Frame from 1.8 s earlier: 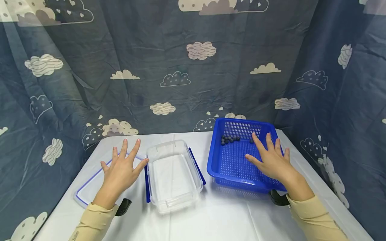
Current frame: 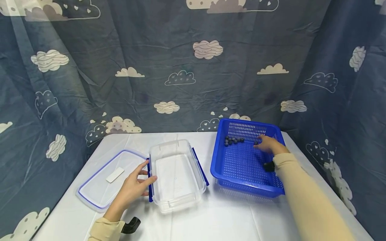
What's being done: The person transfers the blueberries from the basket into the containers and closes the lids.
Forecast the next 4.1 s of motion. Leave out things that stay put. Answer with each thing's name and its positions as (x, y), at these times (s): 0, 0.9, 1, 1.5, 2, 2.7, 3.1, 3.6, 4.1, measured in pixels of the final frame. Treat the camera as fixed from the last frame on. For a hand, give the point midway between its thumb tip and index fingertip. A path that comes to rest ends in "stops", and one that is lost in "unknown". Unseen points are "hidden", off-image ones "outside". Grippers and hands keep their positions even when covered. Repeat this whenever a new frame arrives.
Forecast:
dark blueberry: (255, 143) (254, 143) (254, 143) (254, 142) (254, 141) (240, 131) (224, 124) (204, 124) (182, 134)
right hand: (262, 142) (259, 144) (258, 144) (258, 143) (260, 142) (246, 131) (229, 124) (210, 125) (189, 133)

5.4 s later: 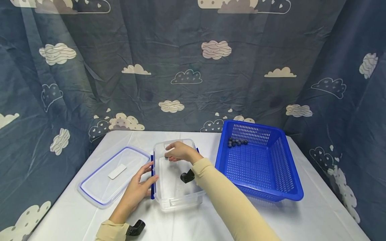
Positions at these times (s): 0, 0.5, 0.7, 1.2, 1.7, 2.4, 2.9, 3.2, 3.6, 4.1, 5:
right hand: (172, 151) (175, 146) (179, 143) (191, 134) (215, 122) (237, 129) (235, 143) stops

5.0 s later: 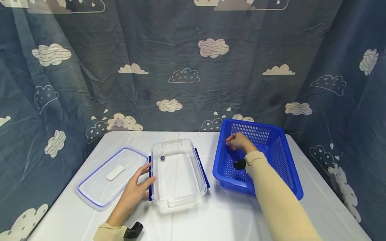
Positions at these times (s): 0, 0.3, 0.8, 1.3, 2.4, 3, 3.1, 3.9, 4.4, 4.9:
dark blueberry: (228, 144) (228, 141) (226, 138) (226, 136) (217, 131) (203, 131) (200, 132) (184, 139) (174, 146) (169, 155)
right hand: (232, 142) (232, 140) (231, 138) (230, 136) (222, 131) (208, 132) (206, 132) (189, 138) (180, 146) (177, 155)

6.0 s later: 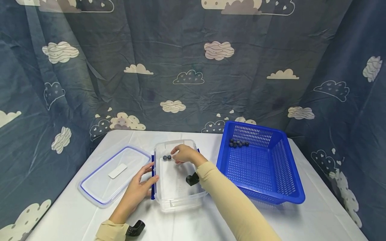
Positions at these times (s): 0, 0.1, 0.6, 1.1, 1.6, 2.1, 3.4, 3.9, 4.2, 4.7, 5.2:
right hand: (178, 155) (179, 155) (180, 151) (184, 145) (191, 140) (206, 134) (241, 136) (252, 142) stops

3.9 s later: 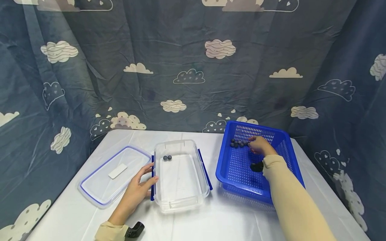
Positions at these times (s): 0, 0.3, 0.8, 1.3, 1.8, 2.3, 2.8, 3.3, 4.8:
dark blueberry: (249, 144) (249, 144) (247, 144) (248, 144) (247, 144) (248, 144) (249, 143) (248, 141) (223, 127)
right hand: (254, 142) (256, 143) (255, 144) (254, 144) (253, 145) (254, 147) (255, 145) (253, 141) (229, 127)

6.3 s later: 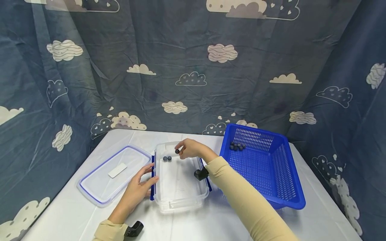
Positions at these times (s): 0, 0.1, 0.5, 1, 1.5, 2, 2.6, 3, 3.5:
right hand: (184, 153) (183, 156) (181, 160) (180, 159) (184, 148) (200, 137) (224, 132) (235, 134) (244, 142)

